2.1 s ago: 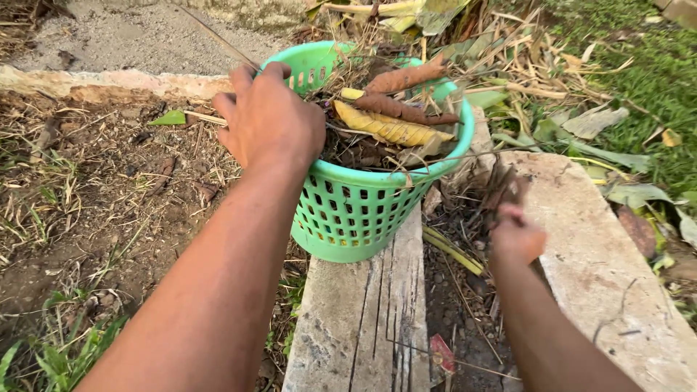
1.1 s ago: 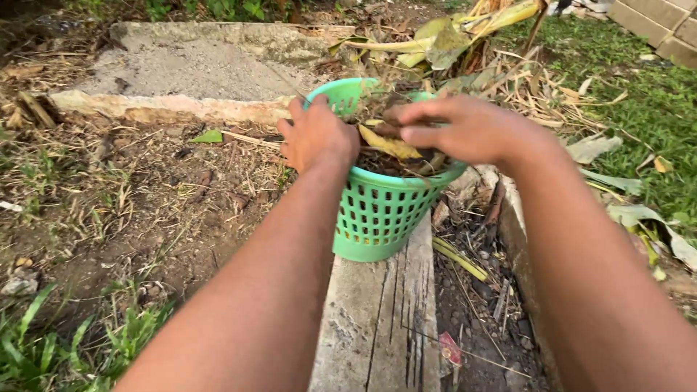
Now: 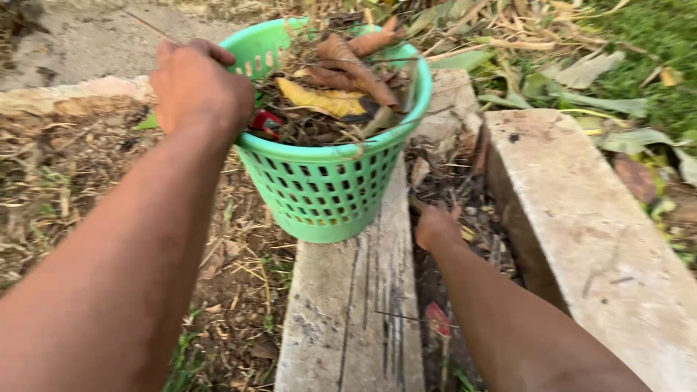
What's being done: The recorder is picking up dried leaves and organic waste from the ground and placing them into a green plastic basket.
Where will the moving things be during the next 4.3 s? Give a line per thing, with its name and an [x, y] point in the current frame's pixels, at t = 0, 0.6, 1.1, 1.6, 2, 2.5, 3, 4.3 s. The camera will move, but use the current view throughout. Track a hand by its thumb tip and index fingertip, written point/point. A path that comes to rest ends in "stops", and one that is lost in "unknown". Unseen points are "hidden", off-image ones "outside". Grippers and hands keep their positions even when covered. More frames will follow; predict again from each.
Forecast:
green plastic basket: [327, 131] [331, 140] [330, 147] [331, 147] [330, 138] [338, 136] [320, 140] [267, 138]
tan dried leaf: [420, 171] [420, 171] [420, 170] [420, 169] [420, 168] outside [301, 79] [236, 91]
left hand: [230, 91]/[232, 69] [243, 108]/[240, 77] [243, 120]/[241, 87] [245, 121]/[243, 89] [250, 108]/[244, 77] [260, 87]/[170, 13] [260, 109]/[139, 46] [177, 100]/[159, 65]
right hand: [435, 235]/[414, 203] [410, 209]/[411, 179] [405, 199]/[405, 166] [415, 188]/[410, 176] [431, 159]/[434, 158] [506, 35]/[518, 43] [342, 102]/[336, 85] [290, 79]/[284, 51]

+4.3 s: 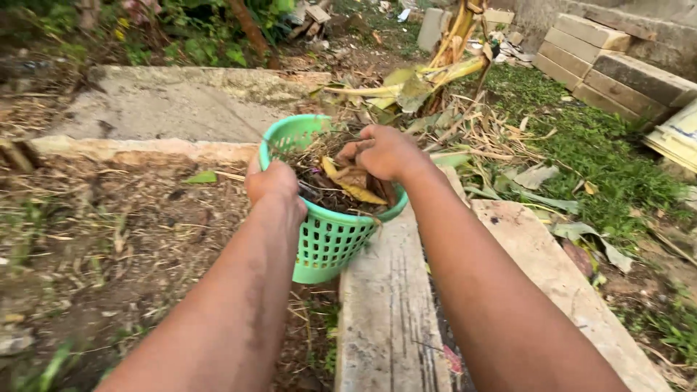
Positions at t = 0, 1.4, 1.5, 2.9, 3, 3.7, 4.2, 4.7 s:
green plastic basket: [330, 198] [385, 154] [388, 153] [378, 162] [379, 161] [376, 156] [357, 160] [344, 160]
long curled brown leaf: hidden [425, 146] [429, 150] [418, 155] [419, 153] [414, 150] [394, 148] [396, 143]
tan dried leaf: [353, 176] [405, 155] [408, 159] [398, 162] [399, 160] [393, 157] [373, 155] [361, 150]
dark brown rolled leaf: [467, 227] [467, 227] [467, 227] [451, 226] [453, 225] [461, 182] [451, 173] [378, 129]
left hand: [277, 167]/[268, 144] [341, 140]/[328, 111] [345, 142]/[336, 111] [333, 144]/[321, 118] [334, 143]/[321, 118] [329, 143]/[327, 119] [312, 147]/[301, 124] [302, 142]/[288, 122]
right hand: [357, 163]/[352, 144] [426, 233]/[432, 221] [424, 242]/[432, 219] [425, 247]/[442, 225] [429, 247]/[442, 226] [454, 183]/[468, 181] [444, 177]/[458, 171] [384, 137]/[392, 129]

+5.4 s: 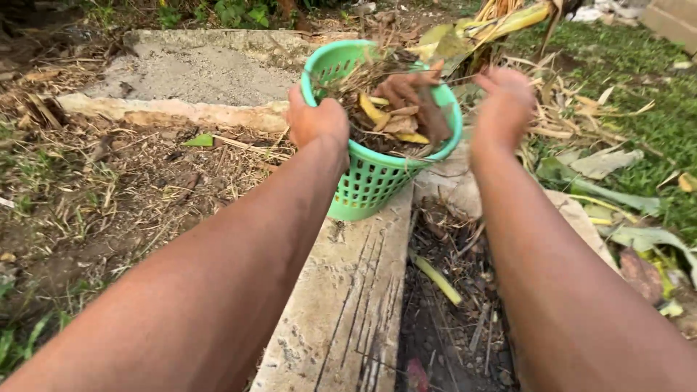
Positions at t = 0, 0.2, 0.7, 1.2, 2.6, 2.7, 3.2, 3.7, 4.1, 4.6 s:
green plastic basket: [377, 128] [386, 126] [388, 127] [393, 130] [374, 124] [376, 123] [375, 124] [374, 123] [374, 122] [377, 133]
long curled brown leaf: [420, 100] [421, 97] [429, 113] [436, 121] [429, 119] [428, 124] [425, 121] [424, 119] [425, 117] [431, 127]
tan dried leaf: [401, 121] [405, 122] [407, 130] [412, 135] [401, 131] [401, 136] [400, 137] [399, 136] [400, 135] [404, 143]
dark brown rolled leaf: [432, 118] [450, 122] [467, 135] [476, 144] [468, 134] [493, 169] [506, 291] hidden hidden hidden
clump of dry leaves and straw: hidden [447, 211] [440, 218] [434, 227] [375, 86] [371, 84] [365, 89] [365, 88] [366, 86] [375, 92]
left hand: [325, 107]/[305, 82] [328, 107]/[314, 77] [330, 111]/[313, 76] [334, 111]/[327, 74] [321, 99]/[305, 75] [323, 98]/[307, 70] [317, 101]/[304, 73] [317, 101]/[301, 75] [318, 105]/[299, 76] [321, 102]/[306, 81]
right hand: [502, 80]/[495, 72] [489, 188]/[491, 187] [421, 245]/[427, 213] [441, 236]/[441, 226] [507, 141]/[497, 151] [466, 218]/[470, 227] [469, 302]/[482, 281] [423, 274]/[443, 270] [478, 295]/[492, 272] [477, 255]/[477, 244]

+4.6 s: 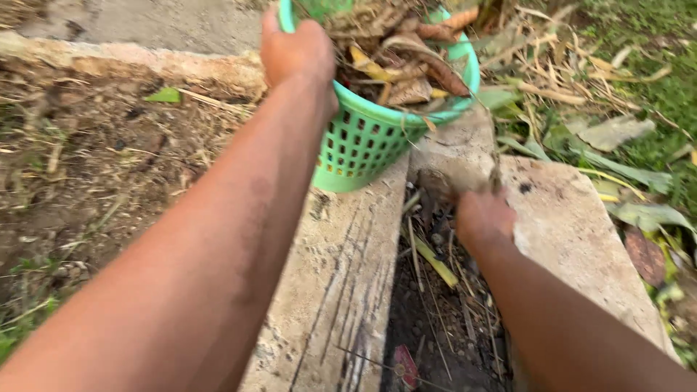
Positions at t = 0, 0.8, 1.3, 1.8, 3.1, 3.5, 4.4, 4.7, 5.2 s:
green plastic basket: [376, 78] [387, 97] [403, 98] [399, 100] [370, 64] [365, 68] [361, 68] [359, 63] [347, 75]
long curled brown leaf: [441, 72] [445, 66] [471, 65] [461, 71] hidden hidden hidden hidden hidden
tan dried leaf: [407, 91] [407, 83] [426, 77] [420, 86] hidden hidden hidden hidden hidden
handful of dark dead leaves: [436, 196] [439, 191] [425, 182] [429, 192] [350, 33] [370, 31] [374, 39] [367, 30] [351, 27]
left hand: [307, 34]/[288, 5] [290, 42]/[285, 52] [306, 35]/[297, 46] [325, 25]/[312, 39] [327, 56]/[284, 1] [330, 49]/[282, 5] [324, 42]/[264, 8] [319, 30]/[255, 6] [296, 30]/outside
right hand: [476, 220]/[475, 208] [449, 207]/[454, 207] [425, 206]/[436, 178] [426, 217]/[433, 205] [378, 70]/[394, 70] [395, 50]/[402, 51] outside [529, 65]/[517, 72] [422, 207]/[425, 205]

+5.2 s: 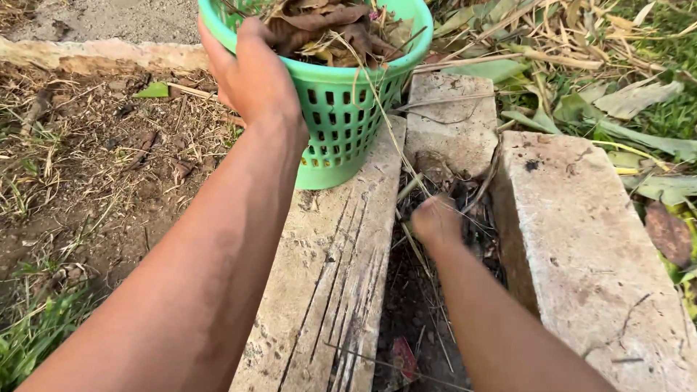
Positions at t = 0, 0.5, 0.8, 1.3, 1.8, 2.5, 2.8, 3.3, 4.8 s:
green plastic basket: [321, 76] [336, 86] [340, 94] [351, 94] [346, 87] [331, 73] [330, 58] [346, 45] outside
handful of dark dead leaves: [321, 24] [336, 37] [335, 43] [348, 46] [347, 42] [336, 35] [337, 26] [362, 25] hidden
long curved twig: [485, 183] [485, 183] [485, 183] [505, 172] [501, 162] [454, 130] hidden hidden hidden
yellow-green plant stalk: [393, 273] [393, 273] [393, 273] [393, 273] [393, 273] [393, 273] [399, 246] [421, 241] [421, 241]
left hand: [259, 31]/[204, 1] [273, 44]/[225, 5] [279, 50]/[228, 4] [290, 51]/[254, 4] [285, 50]/outside [274, 42]/outside [272, 35]/outside [289, 42]/outside outside
right hand: [420, 212]/[424, 210] [434, 208]/[447, 183] [450, 206]/[465, 174] [467, 206]/[487, 191] [459, 210]/[467, 204] [411, 212]/[412, 185] [416, 207]/[418, 201] [456, 24]/[458, 12] outside

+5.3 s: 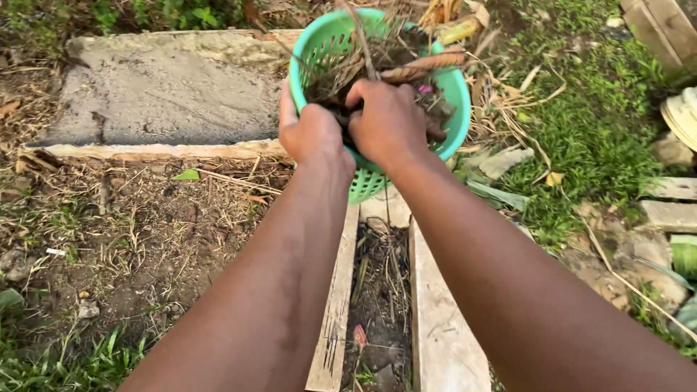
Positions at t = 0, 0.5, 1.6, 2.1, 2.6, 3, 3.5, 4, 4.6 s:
green plastic basket: [379, 100] [459, 98] outside outside outside outside outside outside outside
long curved twig: [362, 41] [452, 44] outside outside outside outside outside outside outside
left hand: [320, 106]/[292, 70] [398, 102]/[371, 60] outside outside outside outside outside [675, 235]/[671, 192] [675, 238]/[680, 199]
right hand: [356, 118]/[353, 105] [433, 114]/[427, 102] outside outside outside outside outside [672, 350]/outside outside

